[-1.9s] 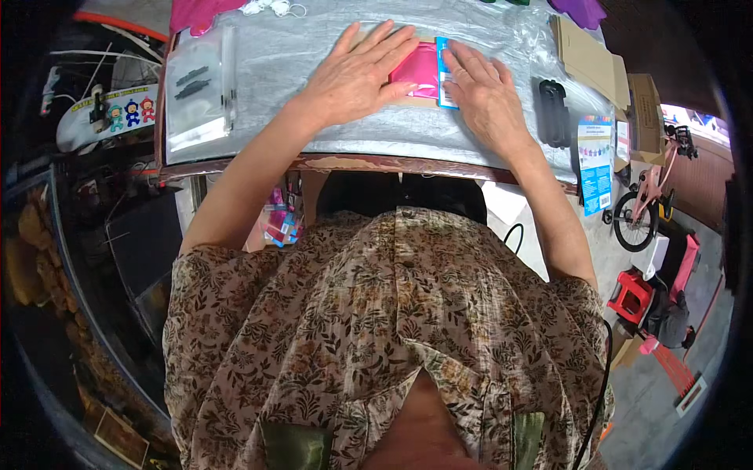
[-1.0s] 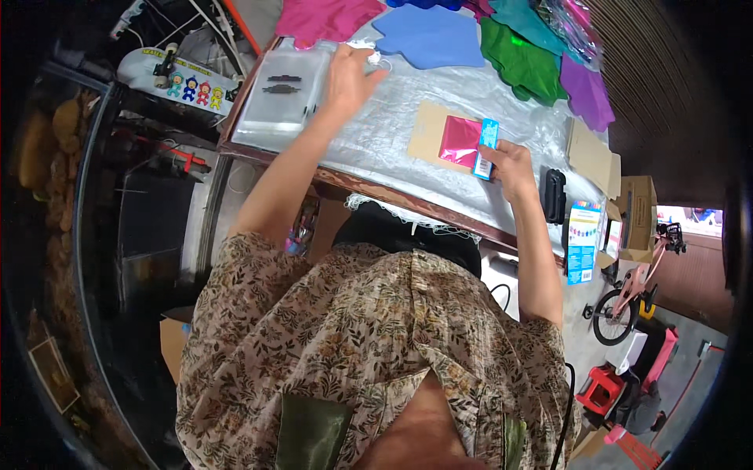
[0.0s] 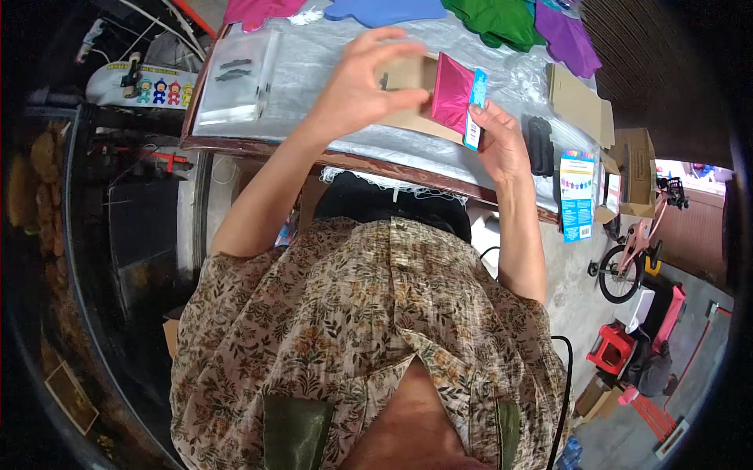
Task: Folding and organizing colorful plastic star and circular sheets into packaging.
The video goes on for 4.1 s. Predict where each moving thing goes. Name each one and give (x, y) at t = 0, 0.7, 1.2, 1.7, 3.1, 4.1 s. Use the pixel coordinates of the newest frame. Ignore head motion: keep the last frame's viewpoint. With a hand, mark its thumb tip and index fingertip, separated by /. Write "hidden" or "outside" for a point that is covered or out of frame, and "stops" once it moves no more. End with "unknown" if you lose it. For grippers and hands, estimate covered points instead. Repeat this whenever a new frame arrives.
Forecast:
cardboard card with blue flap and folded pink foil sheets: (440, 98) (445, 96) (441, 101) (463, 102) (484, 128) (454, 115)
clear plastic packaging bag: (237, 79) (237, 79) (237, 79) (241, 78) (371, 99) (366, 97)
left hand: (420, 96)/(425, 71) (431, 99)/(428, 89) (430, 100)/(426, 90) (235, 93)/(234, 85) (405, 96)/(386, 83) (395, 97)/(388, 91)
right hand: (474, 109)/(462, 101) (478, 117)/(475, 105) (473, 123)/(468, 110) (499, 122)/(493, 108) (514, 148)/(508, 134) (486, 110)/(484, 112)

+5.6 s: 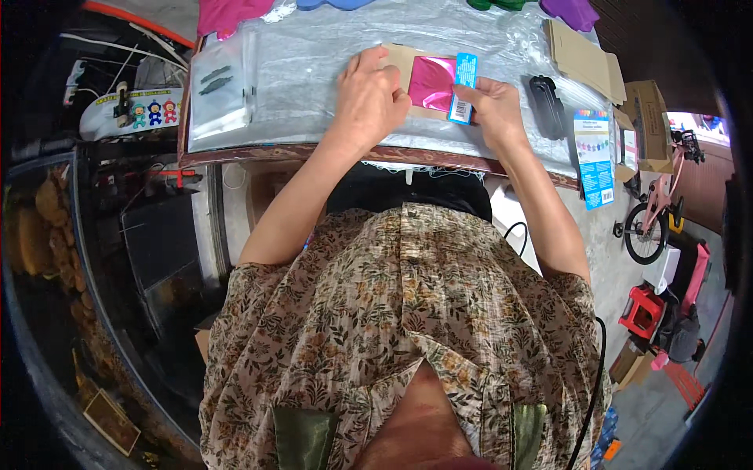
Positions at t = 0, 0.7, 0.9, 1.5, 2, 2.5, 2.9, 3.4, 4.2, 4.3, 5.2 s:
cardboard card with blue flap and folded pink foil sheets: (426, 83) (399, 77) (402, 79) (420, 46) (442, 66) (401, 44) (400, 30) (400, 38) (390, 43) (387, 44) (405, 35)
clear plastic packaging bag: (347, 85) (344, 83) (346, 85) (385, 36) (429, 42) (374, 21) (383, 15) (387, 25) (378, 31) (376, 31) (401, 29)
left hand: (396, 94)/(390, 92) (387, 91)/(380, 91) (388, 92)/(382, 89) (382, 119)/(357, 112) (489, 155)/(440, 2) (383, 56)/(407, 47) (420, 76)/(434, 65) (411, 85)/(417, 69) (404, 86)/(411, 75) (401, 82)/(408, 73) (405, 83)/(420, 74)
right hand: (454, 87)/(452, 86) (427, 76)/(428, 80) (428, 82)/(434, 87) (456, 66)/(451, 64) (472, 88)/(457, 79) (439, 77)/(435, 71) (439, 65)/(442, 60) (469, 59)/(460, 45) (456, 68)/(452, 63) (456, 66)/(453, 60) (471, 64)/(473, 59)

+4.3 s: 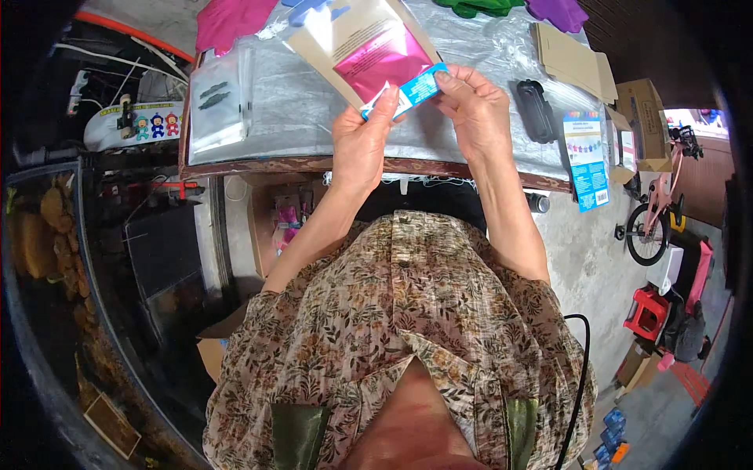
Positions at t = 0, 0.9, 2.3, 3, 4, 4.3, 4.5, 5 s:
cardboard card with blue flap and folded pink foil sheets: (373, 56) (389, 47) (398, 37) (429, 63) (436, 75) (433, 84) (421, 80) (428, 33)
clear plastic packaging bag: (362, 45) (384, 42) (392, 32) (425, 62) (440, 75) (438, 84) (421, 80) (429, 35)
left hand: (388, 93)/(394, 84) (391, 93)/(406, 84) (409, 105)/(419, 90) (356, 39)/(363, 47) (376, 99)/(375, 26) (369, 78)/(369, 21) (431, 49)/(427, 45) (405, 7)/(413, 22)
right hand: (441, 74)/(438, 69) (456, 72)/(458, 67) (442, 92)/(441, 88) (491, 100)/(489, 93) (500, 102)/(501, 99) (494, 94)/(493, 92) (486, 57)/(482, 64) (478, 26)/(470, 36)

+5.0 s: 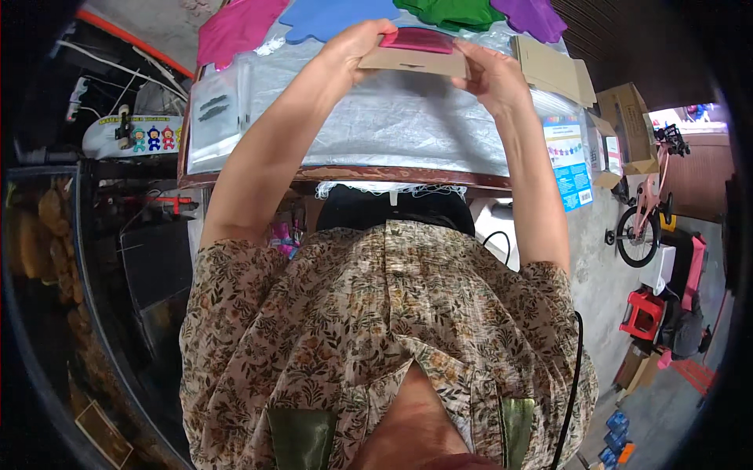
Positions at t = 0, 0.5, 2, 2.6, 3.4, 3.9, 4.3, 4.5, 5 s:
cardboard card with blue flap and folded pink foil sheets: (414, 49) (410, 66) (360, 96) (360, 97) (378, 111) (375, 117) stops
clear plastic packaging bag: (414, 52) (410, 65) (363, 95) (364, 96) (380, 112) stops
left hand: (393, 26)/(400, 39) (387, 34)/(400, 44) (403, 96)/(389, 91) (399, 100)/(389, 101) (407, 127)/(404, 88) (406, 130)/(403, 92) unknown
right hand: (460, 41)/(452, 51) (445, 73)/(443, 72) (554, 94)/(554, 88) (454, 112)/(452, 107) (427, 96)/(427, 88) (558, 110)/(555, 98) (553, 107)/(551, 96) stops

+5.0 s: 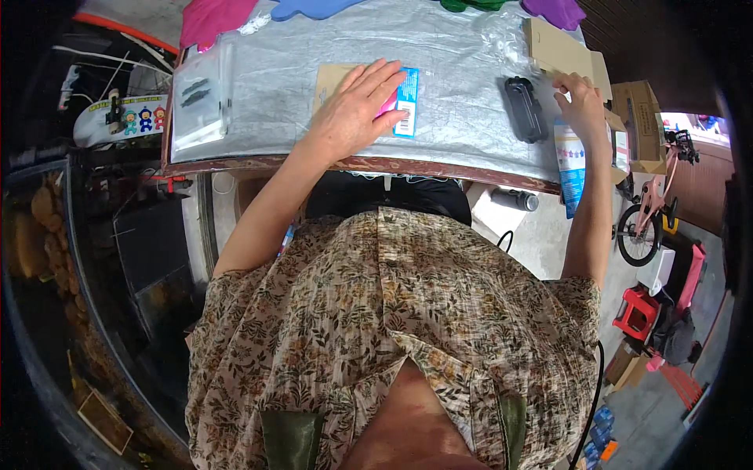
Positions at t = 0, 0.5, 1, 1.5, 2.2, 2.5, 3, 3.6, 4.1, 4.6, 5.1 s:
cardboard card with blue flap and folded pink foil sheets: (367, 101) (367, 101) (367, 101) (367, 101) (367, 101) (373, 105) (401, 58) (420, 55) (404, 100) (413, 128) (408, 149)
clear plastic packaging bag: (371, 101) (371, 101) (371, 101) (371, 101) (371, 101) (375, 105) (400, 57) (420, 55) (404, 100) (412, 125) (408, 149)
left hand: (404, 117)/(403, 75) (405, 117)/(403, 75) (406, 118)/(407, 88) (407, 118)/(407, 93) (403, 107)/(396, 90) (397, 66)/(383, 54) (388, 18)/(391, 29) (381, 19)/(387, 22) (371, 37)/(394, 38) (402, 68)/(415, 72) (431, 112)/(437, 103)
right hand: (562, 97)/(560, 86) (568, 79)/(570, 73) (465, 92)/(464, 85) (461, 90)/(461, 84) (483, 71)/(483, 61) (566, 82)/(565, 74) (451, 46)/(439, 65) (447, 35)/(441, 43) (449, 90)/(442, 98) (462, 74)/(454, 73) (452, 105)/(447, 86)

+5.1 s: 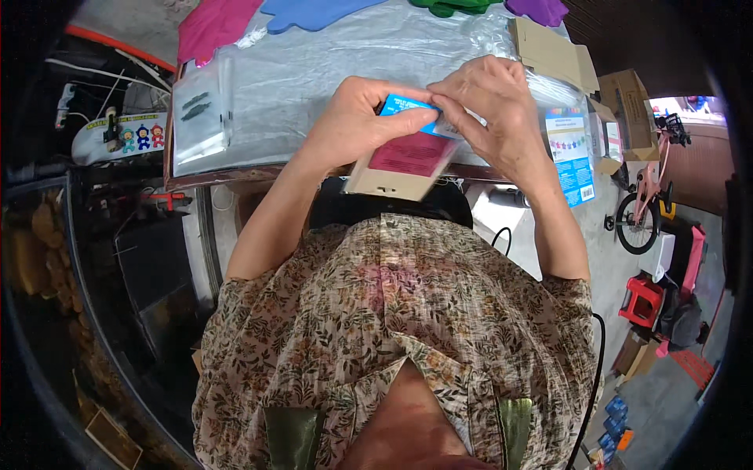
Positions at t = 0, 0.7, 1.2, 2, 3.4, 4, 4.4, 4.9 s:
cardboard card with blue flap and folded pink foil sheets: (406, 150) (388, 102) (388, 102) (393, 118) (302, 71) (277, 258) (276, 251) hidden
clear plastic packaging bag: (406, 150) (388, 102) (388, 102) (393, 118) (302, 71) (277, 258) (276, 251) hidden
left hand: (425, 115)/(430, 106) (377, 51)/(387, 50) (377, 56)/(381, 55) (351, 88)/(368, 76) (210, 79)/(210, 65) (273, 268)/(267, 268) (194, 236)/(189, 236) (252, 28)/(242, 27)
right hand: (445, 107)/(439, 89) (642, 173)/(636, 161) (577, 127)/(600, 108) (420, 81)/(415, 73) (456, 95)/(441, 60) (471, 121)/(460, 103) (472, 128)/(458, 114) (468, 132)/(450, 119)

